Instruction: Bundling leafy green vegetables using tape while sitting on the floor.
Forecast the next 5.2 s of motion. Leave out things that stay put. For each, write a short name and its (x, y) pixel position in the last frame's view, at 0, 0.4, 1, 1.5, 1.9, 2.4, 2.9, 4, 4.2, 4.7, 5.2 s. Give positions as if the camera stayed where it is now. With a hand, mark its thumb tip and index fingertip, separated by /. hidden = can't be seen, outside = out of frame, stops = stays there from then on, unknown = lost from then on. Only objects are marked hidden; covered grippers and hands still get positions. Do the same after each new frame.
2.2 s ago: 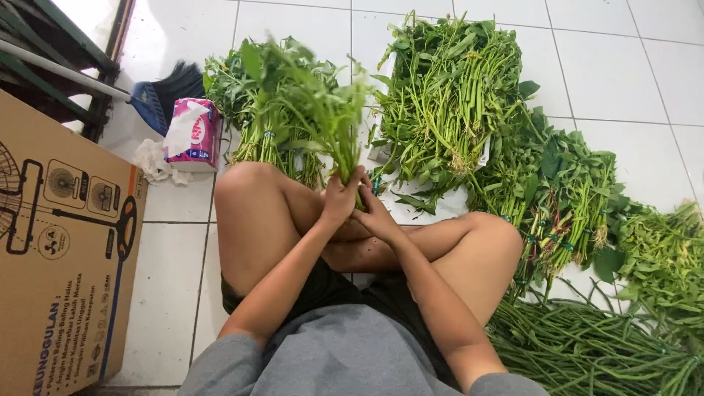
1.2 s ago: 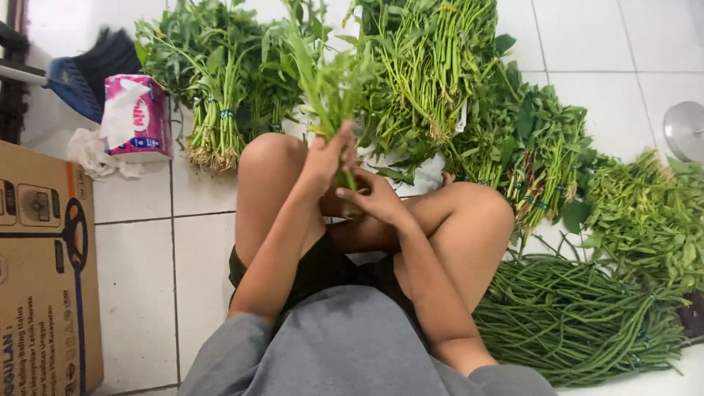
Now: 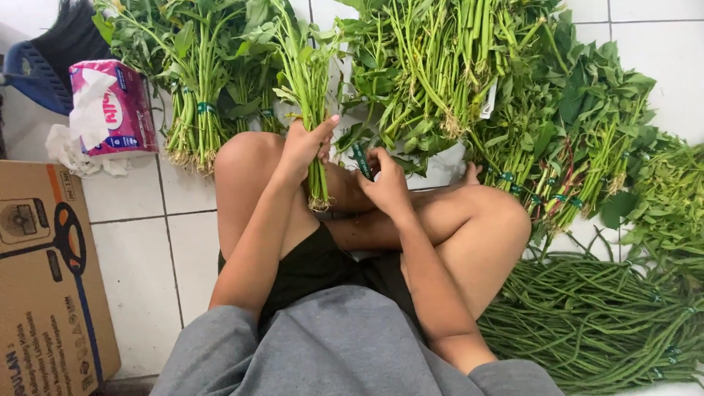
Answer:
bunch of water spinach: (311, 108) (321, 109) (318, 148) (315, 148) (316, 144) (316, 138) (320, 142) (314, 139) (311, 140) (314, 138) (288, 131)
green tape roll: (362, 162) (357, 176) (355, 201) (351, 199) (350, 198) (348, 199) (348, 205) (350, 198) (351, 192) (352, 194) (363, 216)
left hand: (333, 118)/(330, 132) (343, 129)/(335, 147) (349, 174)/(337, 166) (348, 172)/(336, 167) (345, 171)/(334, 166) (346, 173)/(336, 165) (350, 179)/(341, 174) (346, 167)/(337, 166) (343, 164)/(334, 163) (342, 166)/(332, 166) (317, 147)/(324, 173)
right hand: (355, 172)/(366, 162) (357, 184)/(361, 165) (361, 194)/(360, 183) (359, 192)/(367, 189) (372, 184)/(362, 180) (370, 185)/(366, 184) (371, 197)/(368, 190) (388, 190)/(380, 193) (396, 187)/(389, 186) (394, 191)/(389, 191) (385, 190)/(379, 192)

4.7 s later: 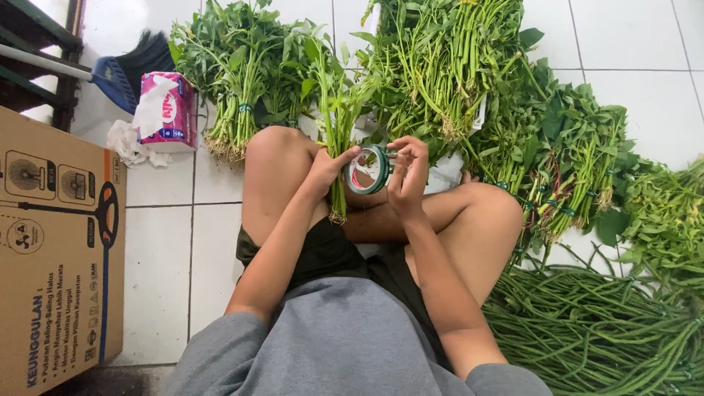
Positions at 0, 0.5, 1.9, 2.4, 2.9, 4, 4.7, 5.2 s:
bunch of water spinach: (337, 128) (317, 109) (306, 82) (256, 90) (280, 117) (280, 142) (286, 128) (292, 127)
green tape roll: (367, 169) (376, 180) (347, 196) (349, 213) (354, 205) (353, 197) (351, 195) (349, 201)
left hand: (360, 150)/(350, 156) (340, 123)/(344, 148) (331, 106)/(328, 104) (300, 92)/(312, 110) (306, 96)/(322, 127) (352, 147)/(332, 143) (341, 137)/(330, 141) (350, 147)/(335, 143)
right hand: (404, 151)/(400, 152) (396, 155)/(391, 158) (354, 172)/(352, 167) (351, 197)/(345, 180) (358, 192)/(352, 175) (354, 174)/(352, 166) (351, 176)/(352, 162) (351, 169)/(351, 167)

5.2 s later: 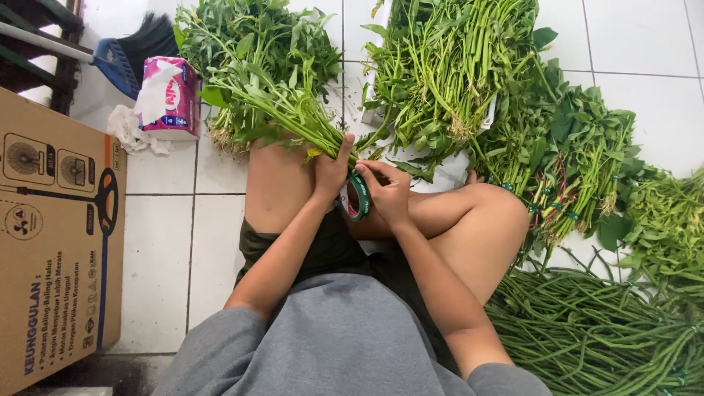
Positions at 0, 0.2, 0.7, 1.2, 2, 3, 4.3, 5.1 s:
bunch of water spinach: (297, 119) (298, 120) (298, 133) (308, 144) (313, 145) (316, 140) (318, 139) (329, 120)
green tape roll: (354, 197) (355, 197) (355, 190) (361, 189) (371, 185) (367, 190) (366, 191) (358, 184)
left hand: (356, 142)/(340, 137) (358, 140)/(343, 134) (370, 147)/(354, 136) (369, 148)/(364, 146) (368, 155)/(371, 153) (370, 155)/(368, 150) (368, 156)/(365, 152) (380, 141)/(361, 134)
right hand: (357, 164)/(357, 162) (358, 165)/(359, 164) (364, 160)/(364, 159) (366, 158)/(366, 154) (374, 152)/(375, 148) (370, 153)/(377, 154) (370, 153)/(366, 156) (378, 158)/(368, 148)

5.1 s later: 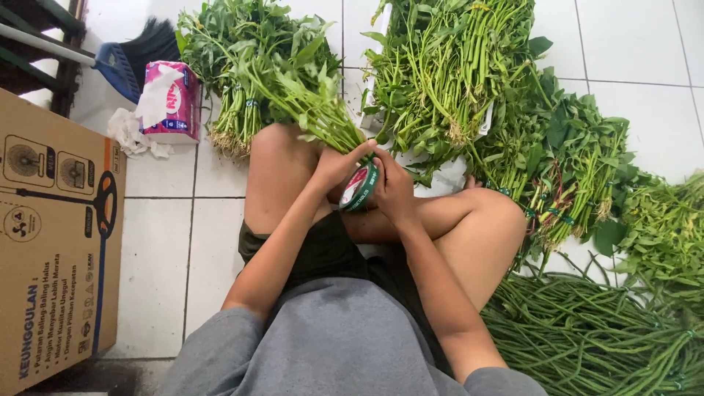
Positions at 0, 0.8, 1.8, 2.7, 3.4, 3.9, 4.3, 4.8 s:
bunch of water spinach: (330, 123) (360, 110) (390, 113) (369, 121) (341, 129) (334, 136) (332, 133) (343, 124)
green tape roll: (359, 186) (364, 172) (360, 162) (344, 156) (373, 154) (368, 155) (369, 153) (378, 155)
left hand: (380, 144)/(361, 137) (383, 174)/(372, 152) (378, 170)/(373, 146) (367, 152)/(345, 156) (360, 152)/(341, 168) (349, 142)/(343, 158) (349, 144)/(345, 156) (355, 145)/(348, 154)
right hand: (379, 160)/(369, 150) (386, 153)/(384, 140) (413, 152)/(405, 140) (373, 165)/(385, 151) (344, 174)/(358, 160) (338, 182)/(346, 153) (378, 151)/(391, 143) (360, 157)/(390, 143)

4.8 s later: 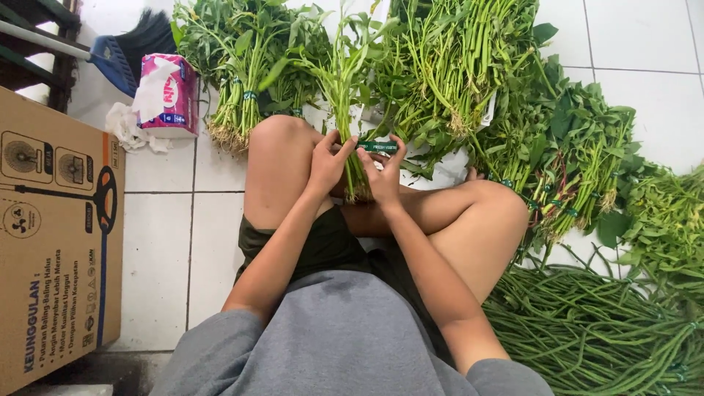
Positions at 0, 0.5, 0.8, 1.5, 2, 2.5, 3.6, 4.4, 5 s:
bunch of water spinach: (342, 116) (346, 118) (348, 117) (347, 117) (345, 120) (343, 120) (328, 113) (308, 109) (304, 96)
green tape roll: (378, 147) (380, 148) (384, 146) (388, 145) (384, 145) (381, 144) (369, 134) (343, 121) (341, 116)
left hand: (355, 137)/(347, 146) (358, 135)/(348, 149) (357, 137)/(354, 146) (348, 135)/(349, 145) (353, 141)/(357, 138) (339, 143)/(336, 131) (340, 134)/(333, 138) (331, 128)/(320, 123) (333, 119)/(319, 117)
right hand: (360, 149)/(390, 135) (364, 147)/(391, 136) (369, 141)/(392, 134) (383, 139)/(396, 133) (375, 142)/(391, 134) (373, 142)/(389, 132) (395, 137)/(376, 134) (373, 152)/(371, 150) (346, 138)/(350, 142)

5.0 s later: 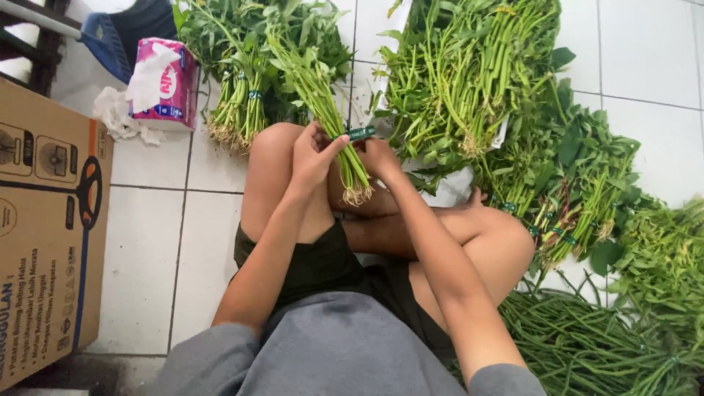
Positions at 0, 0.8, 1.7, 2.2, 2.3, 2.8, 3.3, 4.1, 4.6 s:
bunch of water spinach: (322, 110) (318, 90) (319, 104) (321, 111) (322, 111) (322, 110) (319, 108) (324, 114) (331, 117)
green tape roll: (360, 134) (357, 115) (362, 124) (363, 130) (363, 134) (362, 135) (360, 133) (366, 137) (372, 145)
black-handled scissors: hidden hidden (369, 145) (399, 185) (399, 180) (376, 179) (372, 190) (363, 189) (360, 184)
left hand: (351, 137)/(336, 132) (347, 120)/(332, 120) (339, 128)/(331, 124) (345, 135)/(338, 127) (339, 135)/(332, 127) (336, 136)/(328, 127) (332, 136)/(324, 127) (332, 138)/(327, 122) (339, 140)/(335, 130)
right hand: (357, 151)/(360, 154) (365, 151)/(366, 162) (366, 152)/(373, 143) (408, 173)/(391, 192) (405, 176)/(391, 166) (371, 183)/(370, 171) (373, 192)/(362, 188) (368, 194)/(361, 193) (358, 190)/(357, 188)

